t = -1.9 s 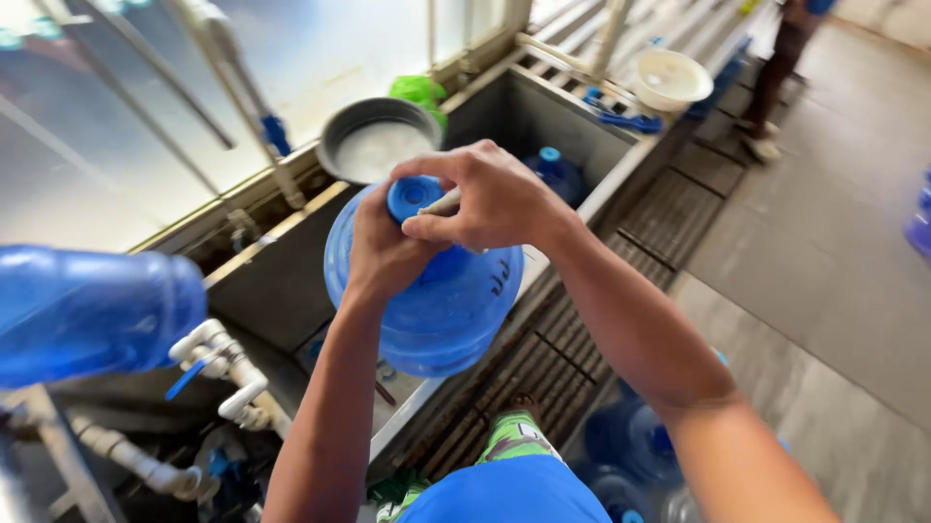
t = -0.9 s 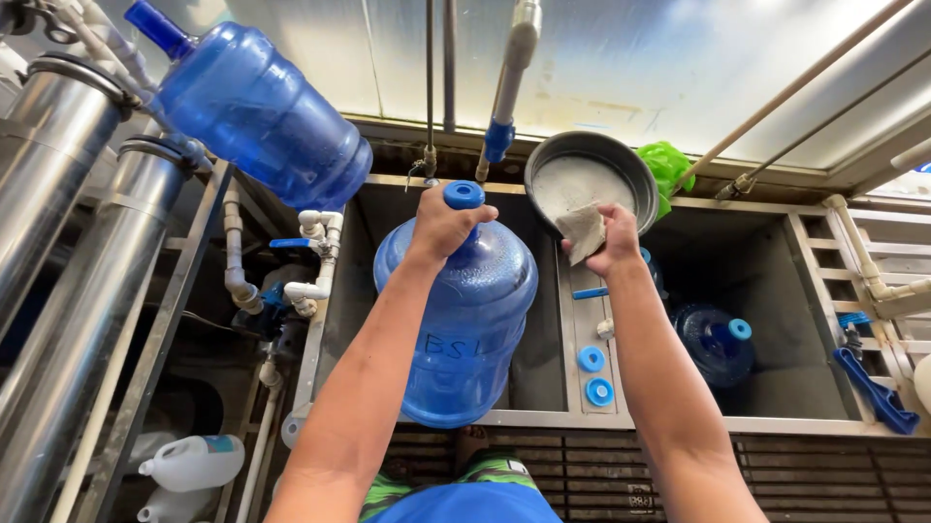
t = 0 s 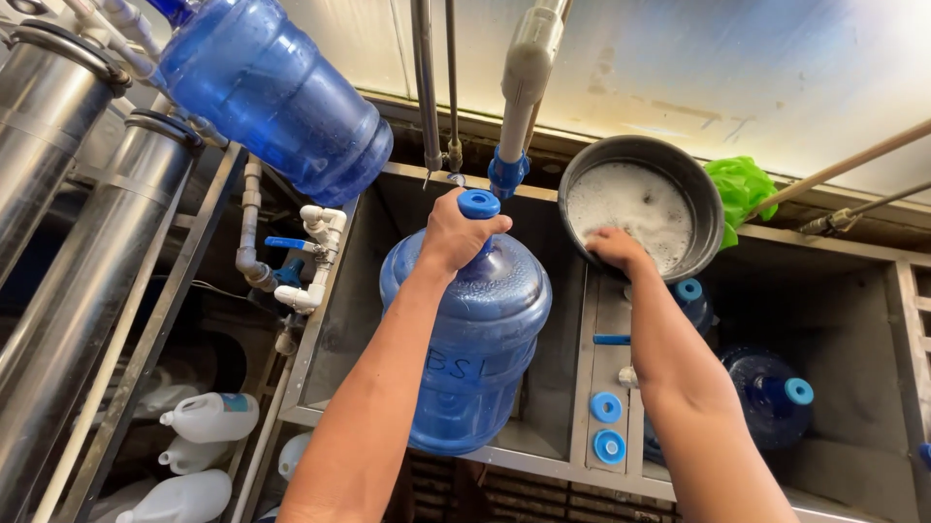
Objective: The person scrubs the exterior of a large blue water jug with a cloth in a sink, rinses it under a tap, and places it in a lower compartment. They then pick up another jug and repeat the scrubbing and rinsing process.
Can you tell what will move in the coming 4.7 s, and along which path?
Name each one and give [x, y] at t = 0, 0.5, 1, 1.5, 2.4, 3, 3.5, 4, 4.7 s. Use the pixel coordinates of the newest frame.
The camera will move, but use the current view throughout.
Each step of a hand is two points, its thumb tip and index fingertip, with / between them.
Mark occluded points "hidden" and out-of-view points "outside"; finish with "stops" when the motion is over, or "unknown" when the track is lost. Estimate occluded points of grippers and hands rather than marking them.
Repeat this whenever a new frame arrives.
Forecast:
large blue water jug with black lettering: [468, 331] [451, 345] [438, 351] [426, 365] [419, 377] [421, 367] [411, 424] [426, 392] [426, 419]
small grey-white scrubbing cloth: hidden hidden [469, 293] hidden hidden [451, 338] [467, 346] [484, 353] hidden
left hand: [512, 227]/[485, 213] [498, 242]/[473, 223] [488, 240]/[467, 218] [479, 263]/[458, 241] [474, 276]/[454, 252] [478, 260]/[459, 239] [474, 350]/[458, 316] [491, 291]/[480, 260] [497, 342]/[481, 306]
right hand: [581, 247]/[586, 240] [490, 253]/[500, 254] [471, 309]/[473, 280] [485, 237]/[485, 233] [499, 259]/[496, 260] [441, 367]/[457, 325] [491, 277]/[498, 270] [486, 374]/[491, 344] [489, 278]/[494, 257]

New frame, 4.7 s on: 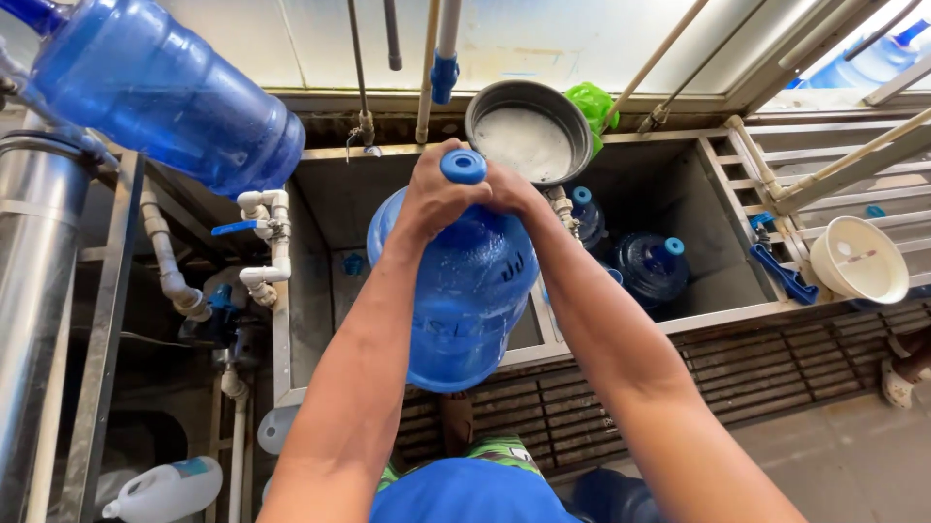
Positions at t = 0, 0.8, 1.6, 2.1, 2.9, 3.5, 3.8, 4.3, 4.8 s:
large blue water jug with black lettering: [458, 279] [456, 279] [434, 274] [451, 288] [443, 281] [442, 293] [429, 284] [435, 290] [433, 294]
small grey-white scrubbing cloth: hidden hidden [473, 226] [472, 228] [471, 230] [473, 232] [474, 233] [467, 213] [462, 198]
left hand: [493, 190]/[471, 174] [483, 181]/[466, 160] [459, 162]/[434, 147] [488, 199]/[473, 178] [473, 174]/[451, 155] [468, 199]/[462, 165] [454, 174]/[421, 152] [466, 201]/[449, 178] [453, 185]/[419, 145]
right hand: [456, 182]/[450, 172] [484, 196]/[477, 198] [460, 246]/[480, 214] [468, 181]/[466, 184] [473, 240]/[476, 214] [484, 199]/[476, 205] [472, 255]/[478, 225] [463, 204]/[455, 200] [467, 207]/[464, 196]

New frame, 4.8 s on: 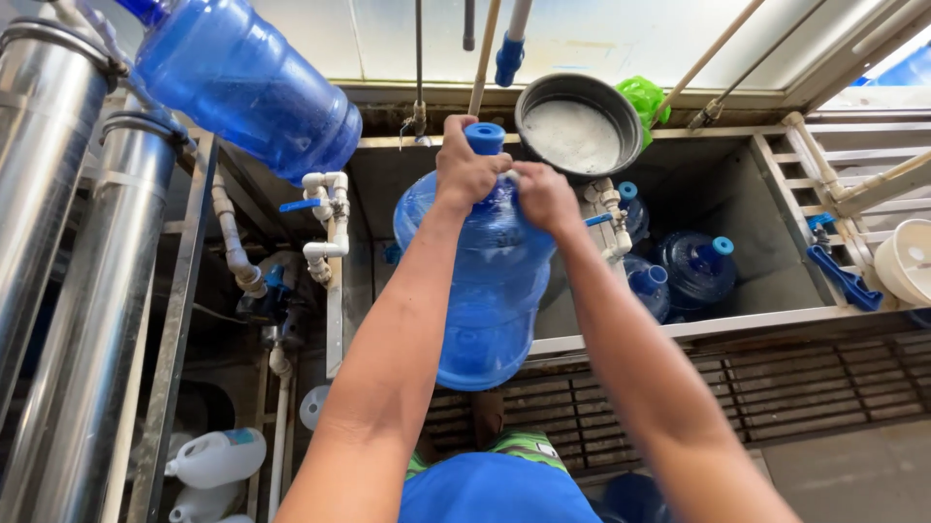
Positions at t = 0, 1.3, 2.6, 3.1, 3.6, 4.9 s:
large blue water jug with black lettering: [480, 269] [457, 267] [468, 274] [465, 267] [462, 266] [461, 277]
small grey-white scrubbing cloth: [511, 177] [487, 194] [552, 263] [536, 264] [518, 265] hidden
left hand: [506, 160]/[474, 120] [481, 155]/[451, 131] [498, 178]/[483, 156] [497, 175]/[482, 151] [493, 165]/[478, 146] [492, 169]/[481, 153]
right hand: [515, 186]/[512, 175] [504, 206]/[498, 190] [529, 266]/[563, 249] [535, 244]/[525, 240] [504, 269]/[541, 241] [491, 177]/[481, 145]

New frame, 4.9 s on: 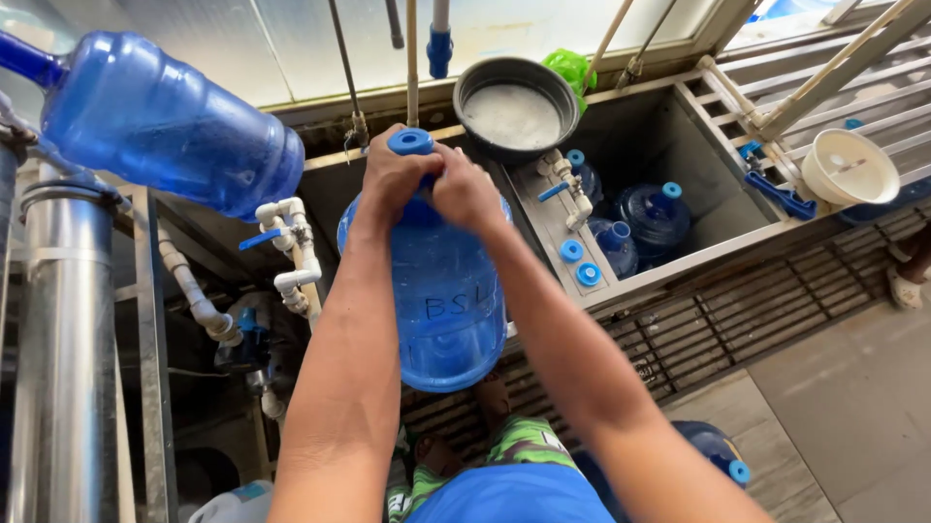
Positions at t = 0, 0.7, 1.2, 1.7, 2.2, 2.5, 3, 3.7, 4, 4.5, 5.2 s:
large blue water jug with black lettering: [433, 273] [424, 259] [418, 255] [413, 253] [383, 257] [345, 295] [298, 361] [337, 335] [329, 332] [362, 312] [380, 288]
small grey-white scrubbing cloth: hidden [502, 295] [474, 239] [483, 288] [458, 285] [440, 282] [409, 278] [291, 332] [316, 317] [354, 294] [461, 258]
left hand: [439, 163]/[425, 150] [428, 155]/[411, 141] [420, 150]/[403, 138] [410, 147]/[384, 134] [368, 164]/[343, 153] [319, 243]/[279, 222] [157, 421]/[125, 425] [215, 415]/[191, 421] [231, 424]/[201, 423] [270, 392]/[251, 399] [312, 352]/[288, 352]
right hand: [441, 172]/[424, 144] [505, 303]/[493, 294] [487, 230]/[484, 192] [491, 291]/[479, 285] [465, 226]/[452, 211] [396, 208]/[386, 208] [421, 274]/[414, 260] [279, 339]/[255, 329] [367, 248]/[355, 234] [348, 291]/[327, 266] [444, 253]/[440, 256]

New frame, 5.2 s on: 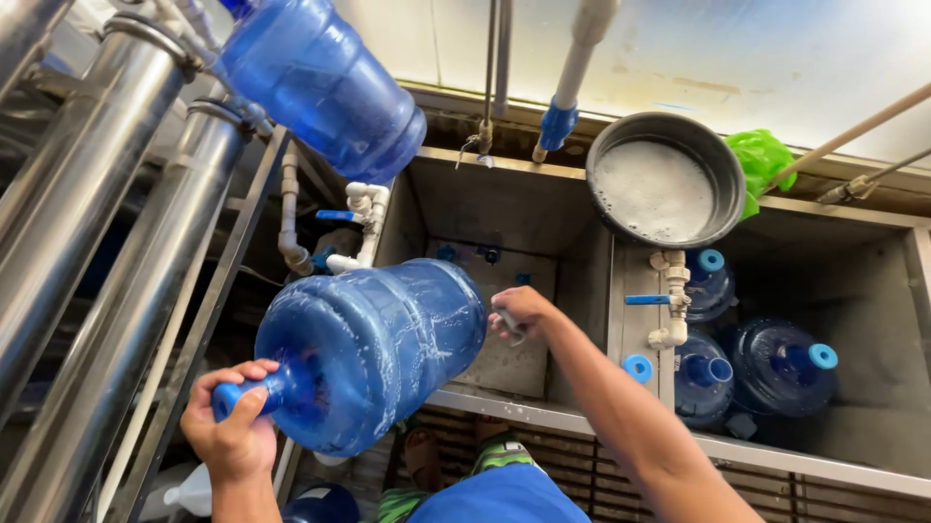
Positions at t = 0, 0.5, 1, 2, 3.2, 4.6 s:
large blue water jug with black lettering: [371, 349] [396, 325] [402, 319] [395, 326] [356, 351] [316, 373]
small grey-white scrubbing cloth: [508, 321] hidden hidden [642, 165] hidden [320, 375]
left hand: [263, 391]/[240, 383] [317, 371]/[295, 367] [323, 373]/[301, 365] [317, 380]/[294, 374] [241, 390]/[220, 377] [160, 380]/[162, 385]
right hand: [492, 307]/[488, 306] [668, 195]/[669, 201] [623, 206]/[648, 183] [662, 161]/[648, 151] [449, 279]/[454, 254] [310, 401]/[327, 343]

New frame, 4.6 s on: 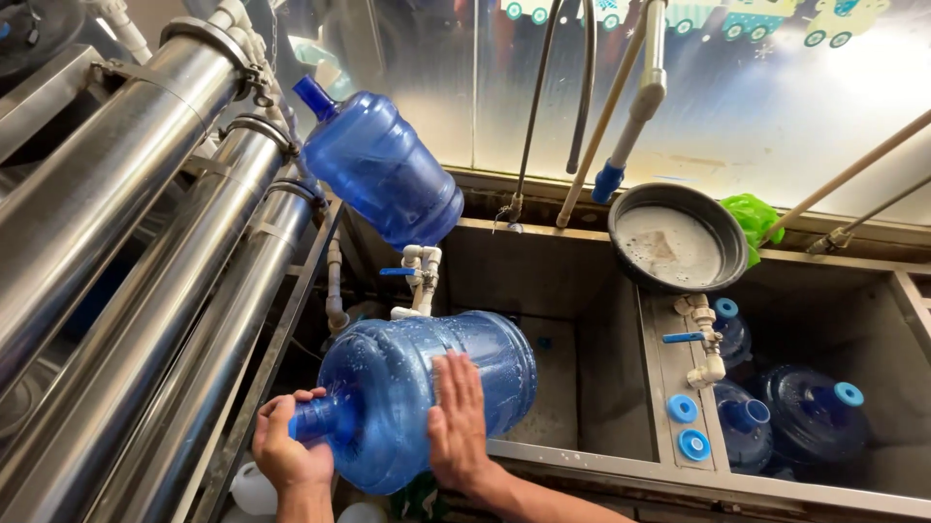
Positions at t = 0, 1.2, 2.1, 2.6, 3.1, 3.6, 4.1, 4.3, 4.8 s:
large blue water jug with black lettering: [422, 392] [415, 384] [423, 391] [437, 377] [410, 389] [425, 386] [412, 389] [415, 391] [426, 385]
small grey-white scrubbing cloth: [439, 384] hidden [506, 353] hidden hidden hidden hidden hidden hidden
left hand: [291, 398]/[291, 404] [268, 396]/[267, 398] [284, 395]/[280, 395] [342, 390]/[328, 378] [278, 412]/[261, 394] [304, 418]/[295, 402] [269, 406]/[264, 408] [277, 392]/[271, 405] [287, 395]/[289, 398]
right hand: [434, 406]/[443, 356] [436, 381]/[449, 337] [492, 371]/[507, 332] [351, 390]/[356, 362] [502, 347]/[508, 319] [365, 358]/[351, 344] [513, 392]/[534, 363] [511, 361]/[525, 337] [347, 370]/[361, 331]

